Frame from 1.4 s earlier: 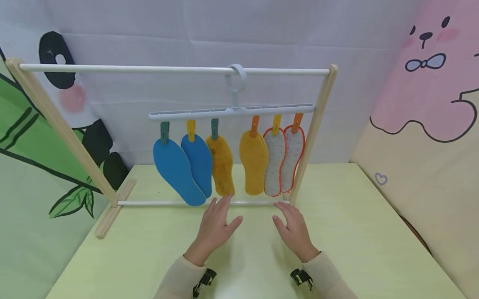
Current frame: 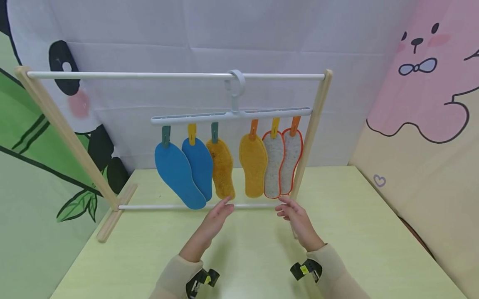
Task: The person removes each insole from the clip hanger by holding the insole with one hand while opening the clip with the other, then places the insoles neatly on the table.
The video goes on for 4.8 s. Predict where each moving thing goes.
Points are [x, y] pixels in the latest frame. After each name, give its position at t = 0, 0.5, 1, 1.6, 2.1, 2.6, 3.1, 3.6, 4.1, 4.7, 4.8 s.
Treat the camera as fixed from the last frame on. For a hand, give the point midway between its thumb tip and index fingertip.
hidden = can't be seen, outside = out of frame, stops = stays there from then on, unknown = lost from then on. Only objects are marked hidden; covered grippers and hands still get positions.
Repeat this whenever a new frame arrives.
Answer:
gray insole with orange trim: [291, 158] [291, 158] [291, 158] [291, 158] [291, 158] [289, 158] [286, 157] [278, 170] [276, 183] [270, 192] [270, 193]
pale blue clip hanger: [234, 115] [234, 115] [234, 115] [234, 115] [234, 115] [234, 115] [234, 117] [222, 118] [231, 119] stops
left hand: [225, 201] [227, 196] [237, 182] [238, 179] [243, 163] [243, 164] [241, 162] [245, 161] [249, 161] [255, 156] [259, 154]
right hand: [273, 201] [278, 189] [281, 179] [283, 158] [288, 146] [288, 139] [289, 139] [278, 154] [274, 168] [267, 175] [266, 175]

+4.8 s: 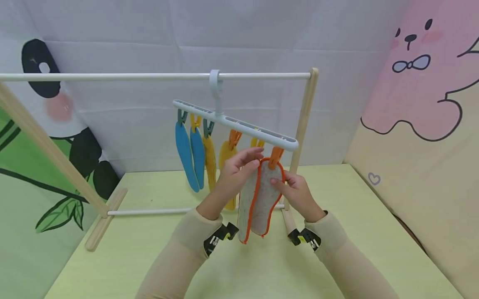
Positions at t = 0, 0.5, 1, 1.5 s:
gray insole with orange trim: [266, 196] [264, 201] [265, 212] [259, 212]
left hand: [254, 157] [261, 156] [264, 153] [267, 154]
right hand: [262, 177] [260, 183] [262, 188] [258, 188]

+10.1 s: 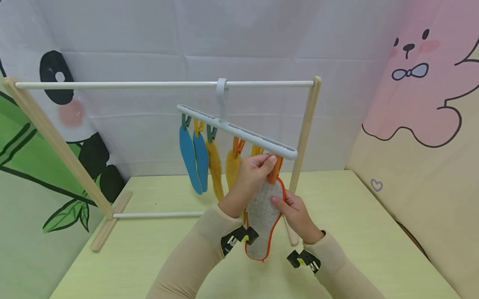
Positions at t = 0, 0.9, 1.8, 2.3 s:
gray insole with orange trim: [263, 217] [265, 216] [269, 218] [271, 221]

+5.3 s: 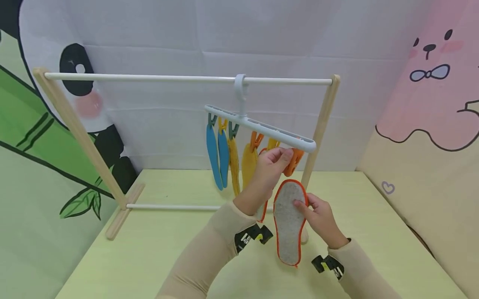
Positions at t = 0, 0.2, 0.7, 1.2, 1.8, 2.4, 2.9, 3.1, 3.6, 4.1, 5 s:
gray insole with orange trim: [289, 222] [294, 225] [302, 228] [308, 231] [311, 234] [312, 236] [312, 236] [314, 239] [317, 243] [317, 245] [317, 250]
right hand: [287, 203] [291, 204] [299, 206] [306, 208] [308, 210] [309, 212] [310, 208] [311, 209] [314, 212] [314, 214] [312, 220]

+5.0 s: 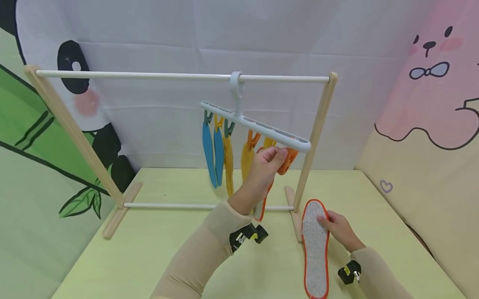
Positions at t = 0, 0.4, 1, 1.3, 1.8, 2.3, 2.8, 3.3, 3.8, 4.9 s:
gray insole with orange trim: [315, 248] [316, 248] [317, 251] [317, 253] [320, 255] [322, 256] [323, 256] [323, 257] [322, 259] [323, 261]
right hand: [310, 218] [311, 220] [312, 223] [313, 225] [317, 229] stops

